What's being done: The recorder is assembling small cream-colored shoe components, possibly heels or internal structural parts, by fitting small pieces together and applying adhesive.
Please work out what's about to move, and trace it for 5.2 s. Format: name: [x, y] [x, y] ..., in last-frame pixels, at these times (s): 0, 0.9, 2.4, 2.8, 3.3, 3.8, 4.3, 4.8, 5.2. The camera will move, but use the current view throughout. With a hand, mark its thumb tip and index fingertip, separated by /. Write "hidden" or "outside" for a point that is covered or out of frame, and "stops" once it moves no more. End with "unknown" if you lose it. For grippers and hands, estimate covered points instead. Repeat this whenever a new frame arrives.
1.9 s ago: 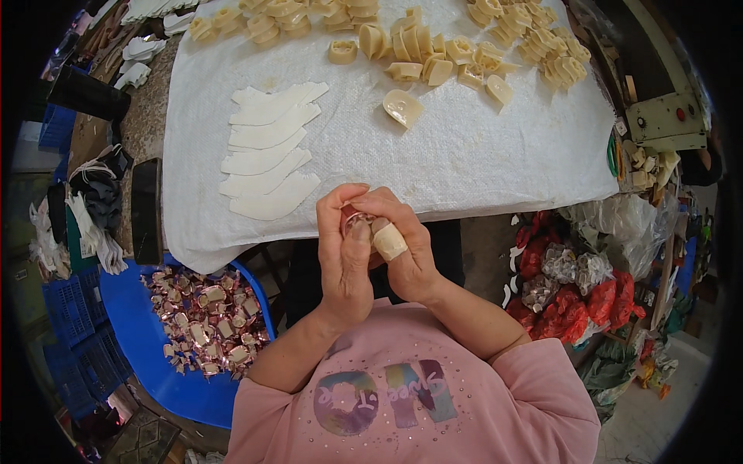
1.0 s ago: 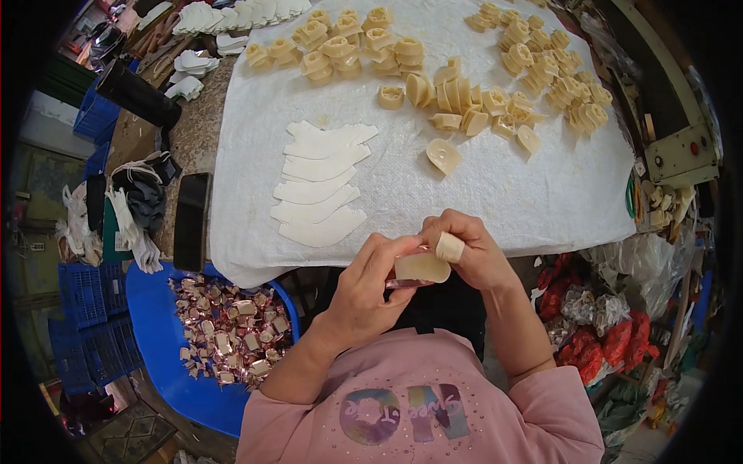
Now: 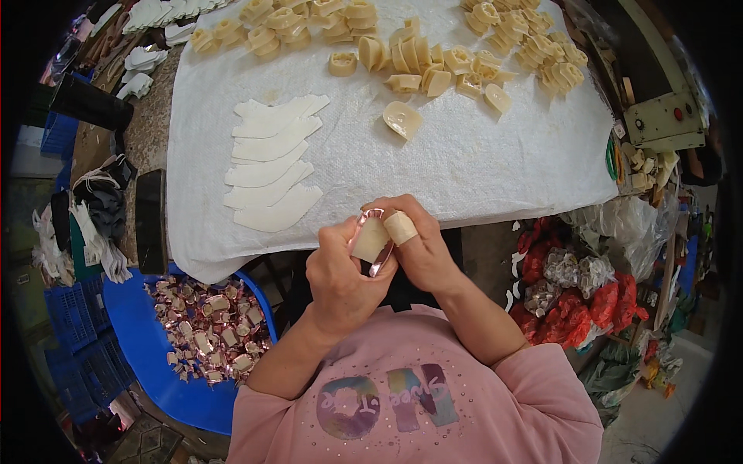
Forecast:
heel wrapped in pink foil: [371, 240] [176, 329] hidden hidden hidden hidden hidden hidden hidden
cream plastic heel block: [402, 119] [402, 119] [402, 119] [402, 119] [402, 119] [399, 128] [408, 155] [372, 235] [375, 230]
curved white and pink foil strip: [277, 213] [277, 213] [270, 215] [375, 174] [354, 198] [327, 192] [328, 203] [334, 216] [339, 222]
left hand: [390, 240]/[358, 224] [187, 325]/[165, 322] [249, 229]/[252, 207] [252, 225]/[263, 207] [341, 225]/[334, 188] [310, 191]/[339, 172] [311, 203]/[336, 184] [330, 220]/[358, 196] [335, 227]/[364, 199]
right hand: [388, 219]/[368, 209] [319, 221]/[306, 197] [290, 224]/[285, 218] [415, 172]/[417, 162] [375, 218]/[375, 201] [414, 138]/[421, 127] [422, 167]/[408, 144] [382, 233]/[385, 218] [385, 225]/[385, 212]

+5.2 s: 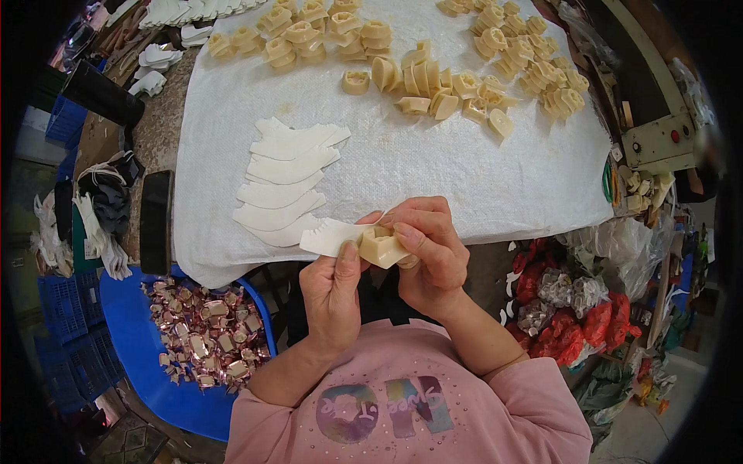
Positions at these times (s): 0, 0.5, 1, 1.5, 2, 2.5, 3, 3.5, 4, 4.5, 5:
cream plastic heel block: [382, 247] [369, 237] [373, 235] [382, 269] [371, 250] [392, 279] [392, 259] [386, 280] [391, 259] [402, 261] [401, 251]
curved white and pink foil strip: [348, 238] [352, 241] [366, 235] [367, 261] [365, 260] [403, 255] [392, 248] [385, 291] [382, 245] [385, 257] [383, 253]
left hand: [345, 242]/[371, 217] [329, 240]/[340, 227] [362, 253]/[360, 230] [367, 262]/[358, 258] [357, 256]/[358, 257] [376, 284]/[378, 287] [383, 277]/[388, 270] [384, 286]/[378, 291] [381, 254]/[374, 245] [393, 261]/[385, 252] [377, 274]/[371, 224]
right hand: [390, 242]/[394, 230] [394, 249]/[386, 238] [393, 252]/[385, 247] [386, 270]/[382, 265] [379, 267]/[379, 253] [438, 259]/[417, 244] [417, 265]/[402, 247] [393, 278]/[377, 245] [410, 245]/[395, 230] [398, 253]/[406, 250] [398, 268]/[398, 223]

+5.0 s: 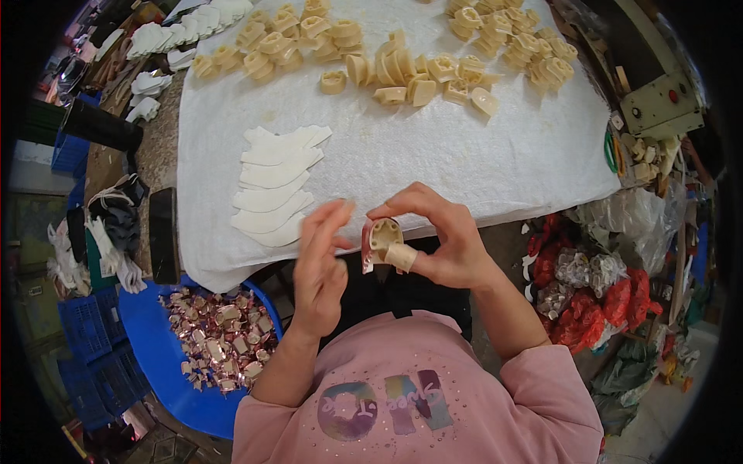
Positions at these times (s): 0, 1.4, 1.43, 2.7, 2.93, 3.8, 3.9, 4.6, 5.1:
cream plastic heel block: [384, 240] [411, 252] [412, 250] [373, 259] [372, 252] [296, 246] [253, 262] hidden hidden
curved white and pink foil strip: [367, 244] [398, 236] [398, 235] [374, 238] [363, 234] [305, 231] [262, 248] hidden hidden
left hand: [359, 264]/[351, 217] [398, 248]/[389, 200] [392, 248]/[387, 197] [377, 266]/[358, 236] [388, 255]/[358, 234] [304, 253]/[273, 234] [264, 266]/[237, 252] [261, 234]/[249, 213] [335, 197]/[328, 164]
right hand: [385, 257]/[377, 212] [424, 251]/[397, 223] [426, 249]/[396, 221] [380, 232]/[372, 240] [376, 227]/[363, 233] [365, 188]/[350, 178] [348, 193]/[340, 176] [342, 131]/[321, 117] [328, 131]/[317, 127]

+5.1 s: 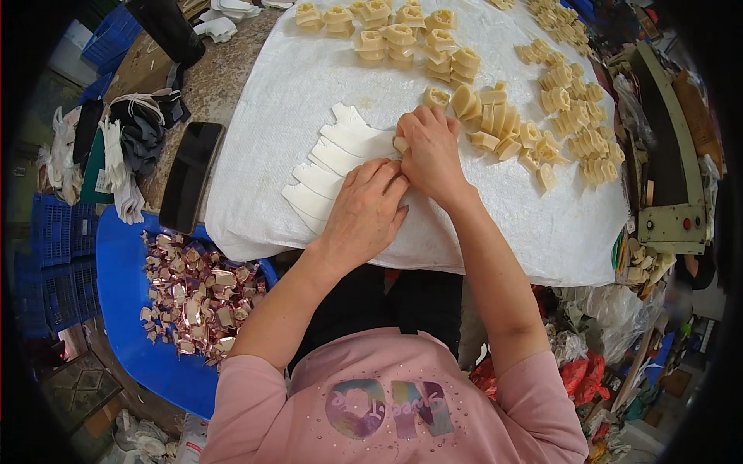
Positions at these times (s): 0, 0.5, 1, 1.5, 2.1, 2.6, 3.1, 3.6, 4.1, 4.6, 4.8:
curved white and pink foil strip: hidden hidden hidden [414, 122] [485, 162] [394, 213] [395, 219] [386, 221] [389, 220] [409, 225] [414, 224]
curved white and pink foil strip: hidden hidden hidden [414, 122] [485, 162] [390, 207] [392, 218] [383, 220] [382, 215] [403, 221] [407, 220]
curved white and pink foil strip: hidden hidden hidden [416, 122] [484, 161] [393, 212] [410, 220] [422, 213] [433, 207] stops
left hand: [398, 210]/[408, 177] [396, 204]/[405, 178] [332, 183]/[338, 170] [341, 187]/[347, 172] [332, 187]/[339, 173] [395, 210]/[413, 224] [363, 203]/[387, 194] [347, 208]/[366, 191] [367, 221]/[393, 219] [394, 226]/[414, 227] [401, 226]/[427, 234]
right hand: [411, 144]/[403, 135] [388, 135]/[365, 119] [339, 140]/[331, 131] [440, 124]/[443, 121] [517, 153]/[522, 136] [423, 250]/[415, 246] [483, 200]/[483, 183] [438, 196]/[433, 172] [418, 241]/[413, 226] [421, 246]/[430, 237] [426, 249]/[430, 239]

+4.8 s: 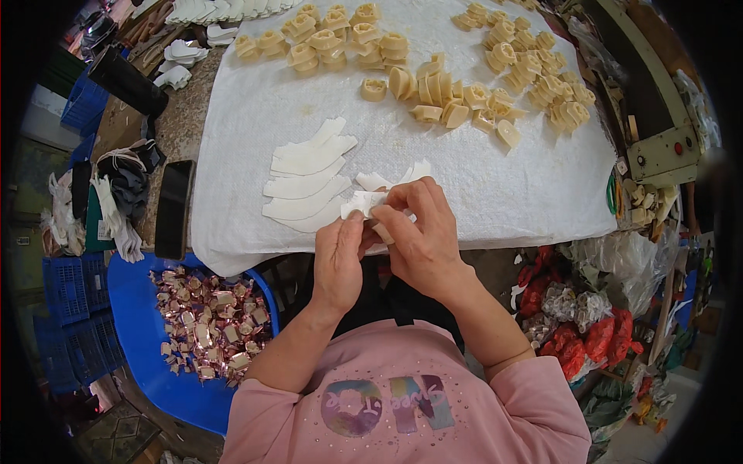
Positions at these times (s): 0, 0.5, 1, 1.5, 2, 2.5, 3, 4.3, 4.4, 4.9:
curved white and pink foil strip: [367, 206] [373, 207] [454, 188] [463, 186] [469, 182] [474, 199] [475, 192] [438, 207] [401, 212] [375, 193]
curved white and pink foil strip: [362, 204] [368, 204] [365, 211] [318, 195] stops
left hand: [352, 210]/[384, 214] [362, 219]/[385, 227] [323, 211]/[349, 204] [283, 196]/[287, 168] [30, 176]/[71, 64] [69, 136]/[98, 33] [134, 156]/[156, 69] [417, 241]/[401, 184] [432, 229]/[424, 182] [374, 193]/[390, 176]
right hand: [387, 229]/[384, 217] [388, 229]/[389, 218] [506, 185]/[501, 177] [501, 187]/[499, 180] [489, 187]/[490, 182] [491, 199]/[491, 192] [489, 197]/[491, 191] [444, 225]/[454, 210] [416, 237]/[425, 220] [503, 156]/[506, 140]

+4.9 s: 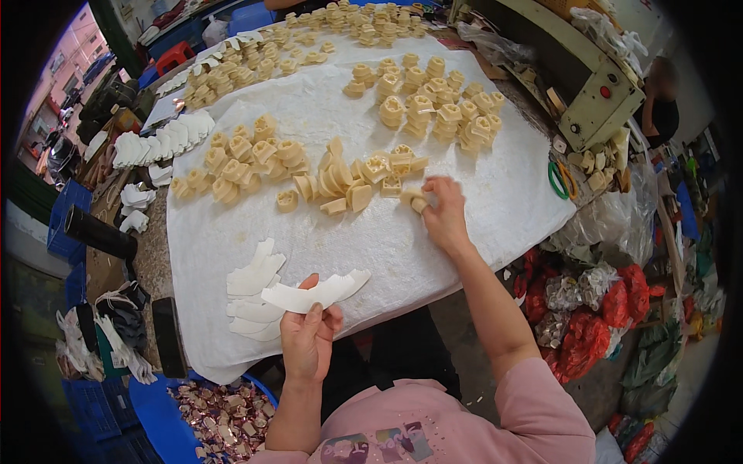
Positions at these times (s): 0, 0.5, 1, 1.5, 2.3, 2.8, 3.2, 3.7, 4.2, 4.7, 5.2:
cream plastic heel block: [414, 198] [399, 260] [326, 334] [328, 332] [324, 324] [338, 329] [341, 344] [304, 323] [342, 340] [337, 332] [347, 338]
curved white and pink foil strip: [308, 297] [313, 301] [303, 322] [304, 328] [321, 325] [331, 338] [336, 340] [319, 310] [352, 327] [340, 323] [359, 341]
left hand: [305, 298]/[317, 277] [290, 306]/[310, 285] [299, 325]/[326, 305] [304, 330]/[330, 312] [315, 331]/[315, 318] [324, 335]/[321, 319] [331, 331]/[328, 338] [314, 337]/[309, 334] [339, 353]/[337, 351] [334, 341]/[328, 343] [343, 342]/[339, 342]
right hand: [425, 208]/[423, 191] [413, 267]/[388, 244] [339, 328]/[337, 322] [340, 328]/[335, 321] [352, 332]/[345, 331] [351, 335]/[343, 326] [360, 343]/[344, 342] [344, 351]/[336, 333] [372, 322]/[359, 322] [357, 322]/[350, 316] [347, 330]/[337, 313]

